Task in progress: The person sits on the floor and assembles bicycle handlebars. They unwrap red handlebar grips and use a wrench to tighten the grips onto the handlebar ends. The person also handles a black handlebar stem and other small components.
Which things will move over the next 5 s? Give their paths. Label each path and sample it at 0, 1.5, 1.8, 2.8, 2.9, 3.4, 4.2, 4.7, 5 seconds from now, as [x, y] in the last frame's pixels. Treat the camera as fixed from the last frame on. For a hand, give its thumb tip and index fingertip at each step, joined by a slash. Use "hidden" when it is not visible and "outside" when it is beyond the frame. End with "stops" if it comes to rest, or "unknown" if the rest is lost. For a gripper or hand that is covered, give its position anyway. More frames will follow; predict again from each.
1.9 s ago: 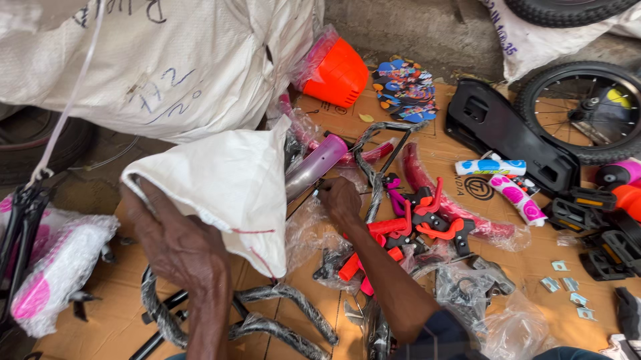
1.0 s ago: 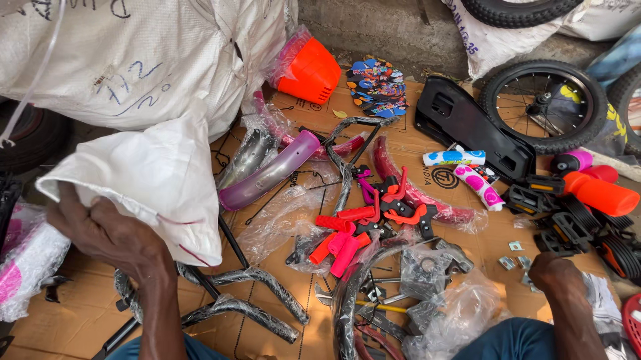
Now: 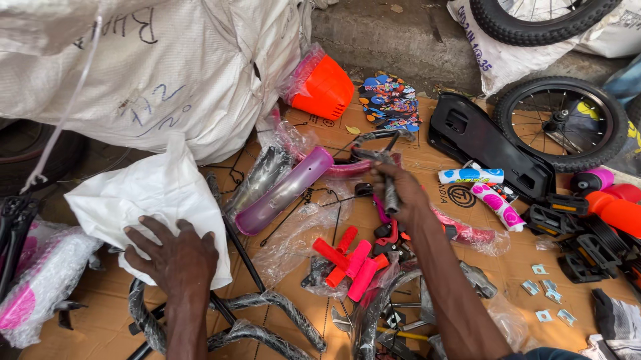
white woven bag: [155, 205] [164, 218] stops
plastic-wrapped black handlebar: [379, 160] [292, 234] [341, 209] [369, 242] [369, 237] [375, 237] [369, 243] [359, 236] [364, 246]
plastic-wrapped black mudguard: [373, 302] [373, 302] [367, 324] [452, 196] [452, 190] [488, 201] stops
left hand: [210, 239]/[181, 229] [304, 231]/[299, 191] [368, 190]/[362, 157] [404, 247]/[412, 234] [412, 247]/[425, 233] [425, 258]/[446, 223] [445, 253]/[458, 232] [443, 234]/[444, 213] [438, 244]/[442, 219]
right hand: [379, 165]/[376, 168] outside outside/[383, 351] [497, 223]/[496, 205] [556, 219]/[521, 212] [498, 280]/[504, 250] [567, 257]/[559, 271] [598, 299]/[581, 296] [512, 263]/[510, 237]

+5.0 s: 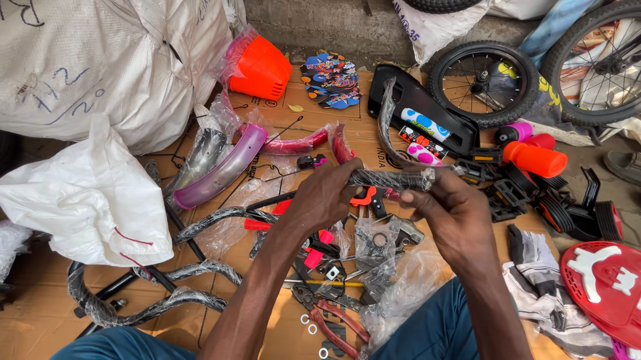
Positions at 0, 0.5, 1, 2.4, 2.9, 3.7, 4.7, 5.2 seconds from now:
plastic-wrapped black handlebar: [285, 200] [286, 205] [279, 203] [266, 207] [265, 206] [268, 214] [267, 209] [273, 208]
left hand: [357, 193]/[359, 170] [357, 200]/[360, 176] [349, 182]/[344, 164] [340, 194]/[326, 175] [337, 196]/[327, 180] [342, 205]/[333, 178] [388, 218]/[382, 156] [347, 189]/[342, 180]
right hand: [406, 196]/[407, 175] [424, 204]/[427, 203] [421, 201]/[430, 179] [390, 196]/[401, 212] [353, 190]/[354, 194] [361, 177]/[368, 174] [357, 252]/[356, 246] [364, 186]/[369, 183]

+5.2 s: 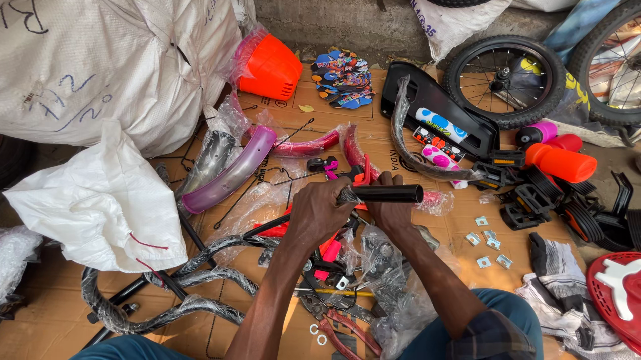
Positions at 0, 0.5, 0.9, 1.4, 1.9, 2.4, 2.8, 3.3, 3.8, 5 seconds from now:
plastic-wrapped black handlebar: [275, 224] [274, 226] [272, 225] [272, 230] [263, 238] [260, 229] [237, 229] [236, 232] [228, 240] [239, 230]
red and black brake lever: hidden [422, 171] [431, 149] [412, 154] [402, 147] [402, 142] [355, 121] [363, 127] [353, 144] [403, 161]
large black open-ended wrench: hidden hidden hidden hidden hidden hidden hidden hidden outside [451, 255]
left hand: [353, 204]/[348, 194] [353, 202]/[350, 184] [349, 201]/[347, 184] [403, 213]/[368, 150] [395, 195]/[385, 143] [405, 194]/[382, 142] [366, 164]/[342, 118] [362, 162]/[339, 115] [354, 182]/[330, 134] [374, 191]/[378, 147]
right hand: [372, 196]/[377, 192] [439, 184]/[436, 195] [418, 203]/[425, 187] [396, 198]/[401, 189] [382, 200]/[390, 183] [364, 320]/[360, 308] [355, 319]/[351, 300] [348, 328]/[345, 308] outside [440, 314]/[451, 263]

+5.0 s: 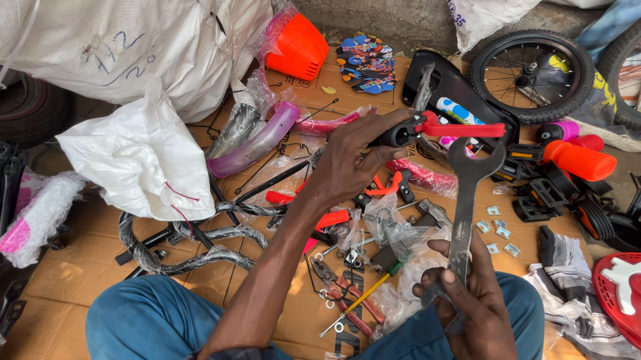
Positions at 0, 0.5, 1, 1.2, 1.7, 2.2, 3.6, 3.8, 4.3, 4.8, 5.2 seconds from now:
red and black brake lever: [429, 127] [425, 144] [421, 138] [424, 144] [413, 145] [406, 138] [413, 139] [407, 137] [405, 130] stops
large black open-ended wrench: [463, 225] [541, 106] [503, 92] [506, 94] [486, 82] [478, 121] [410, 218] [426, 224] [412, 210] [405, 222] [402, 213]
left hand: [400, 154]/[406, 113] [392, 170]/[396, 131] [397, 184]/[392, 136] [397, 184]/[392, 137] [404, 180]/[389, 134] [392, 169]/[385, 127] [395, 171]/[386, 129] [391, 168]/[382, 128] [386, 164]/[379, 125] [380, 166]/[373, 126] [384, 166]/[375, 128]
right hand: [448, 276]/[461, 234] [456, 157]/[520, 132] [436, 143]/[487, 112] [441, 147]/[492, 112] [417, 143]/[472, 105] [450, 155]/[473, 123] [396, 268]/[415, 230] [428, 280]/[442, 240] [412, 274]/[424, 232] [406, 277]/[420, 237] [395, 261]/[407, 221]

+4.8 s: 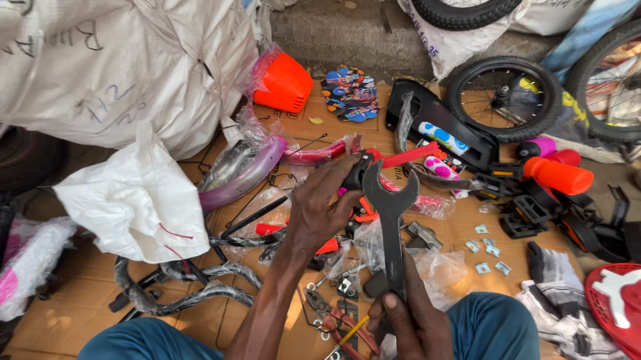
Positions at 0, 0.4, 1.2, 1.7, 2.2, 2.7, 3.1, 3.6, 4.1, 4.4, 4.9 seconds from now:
plastic-wrapped black handlebar: [259, 214] [262, 215] [261, 215] [261, 212] [263, 215] [262, 224] [279, 188] [232, 177] [246, 220] [250, 226] [251, 225]
red and black brake lever: [381, 161] [385, 163] [380, 165] [381, 162] [382, 165] [379, 160] [358, 81] [393, 173] [364, 227] stops
large black open-ended wrench: [393, 248] [389, 239] [558, 304] [551, 312] [487, 257] [421, 267] [408, 264] stops
yellow screwdriver with green handle: [356, 329] [356, 329] [356, 329] [356, 329] [356, 329] [356, 329] [354, 329] [412, 294] [411, 290] [389, 282] [385, 281]
left hand: [364, 195]/[354, 159] [368, 196]/[356, 161] [365, 193]/[353, 159] [368, 191]/[354, 159] [370, 195]/[358, 162] [355, 166]/[361, 151] [338, 104]/[354, 91] [391, 212]/[378, 152] [358, 251]/[347, 215] [359, 253]/[352, 220] [358, 250]/[352, 215]
right hand: [397, 302]/[409, 261] [385, 288]/[395, 246] [503, 301]/[497, 289] [451, 319]/[501, 284] [405, 270]/[434, 231] [411, 285]/[421, 262] [373, 317]/[359, 303] [397, 301]/[396, 290] [402, 333]/[408, 314] [403, 326]/[409, 306] [403, 322]/[404, 310]

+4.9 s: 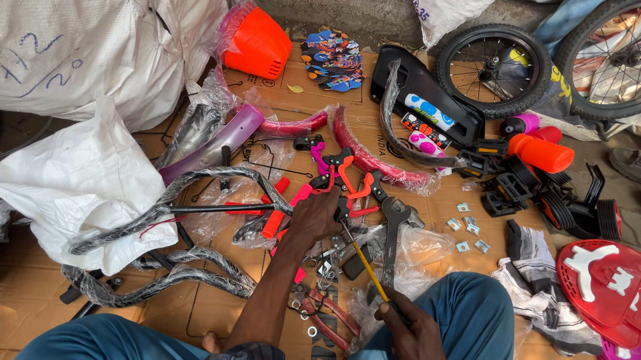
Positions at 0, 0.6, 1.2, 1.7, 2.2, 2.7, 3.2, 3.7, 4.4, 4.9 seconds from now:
plastic-wrapped black handlebar: [220, 207] [219, 208] [218, 210] [222, 210] [220, 209] [195, 188] [266, 202] [266, 201] [264, 193] [261, 192]
red and black brake lever: [346, 211] [345, 213] [344, 211] [346, 213] [346, 214] [402, 94] [437, 159] [417, 168] [393, 144] [389, 134]
large black open-ended wrench: [391, 247] [391, 247] [391, 247] [391, 247] [391, 247] [395, 250] [391, 257] [398, 248] [486, 226] [519, 214]
yellow screwdriver with green handle: [369, 270] [369, 262] [366, 250] [369, 254] [381, 278] [334, 317] stops
left hand: [338, 233]/[332, 195] [337, 231]/[332, 198] [338, 231]/[334, 196] [339, 232]/[334, 199] [335, 241]/[337, 189] [369, 149]/[381, 80] [413, 201]/[453, 132] [402, 191]/[408, 136] [339, 171]/[337, 151] [332, 169]/[328, 152]
right hand: [383, 306]/[385, 293] [393, 291]/[386, 285] [396, 289]/[394, 264] [384, 304]/[382, 280] [398, 319]/[392, 284] [383, 286]/[395, 269] [383, 277]/[393, 264] [392, 264]/[396, 261] [470, 251]/[482, 243] [493, 224]/[498, 220]

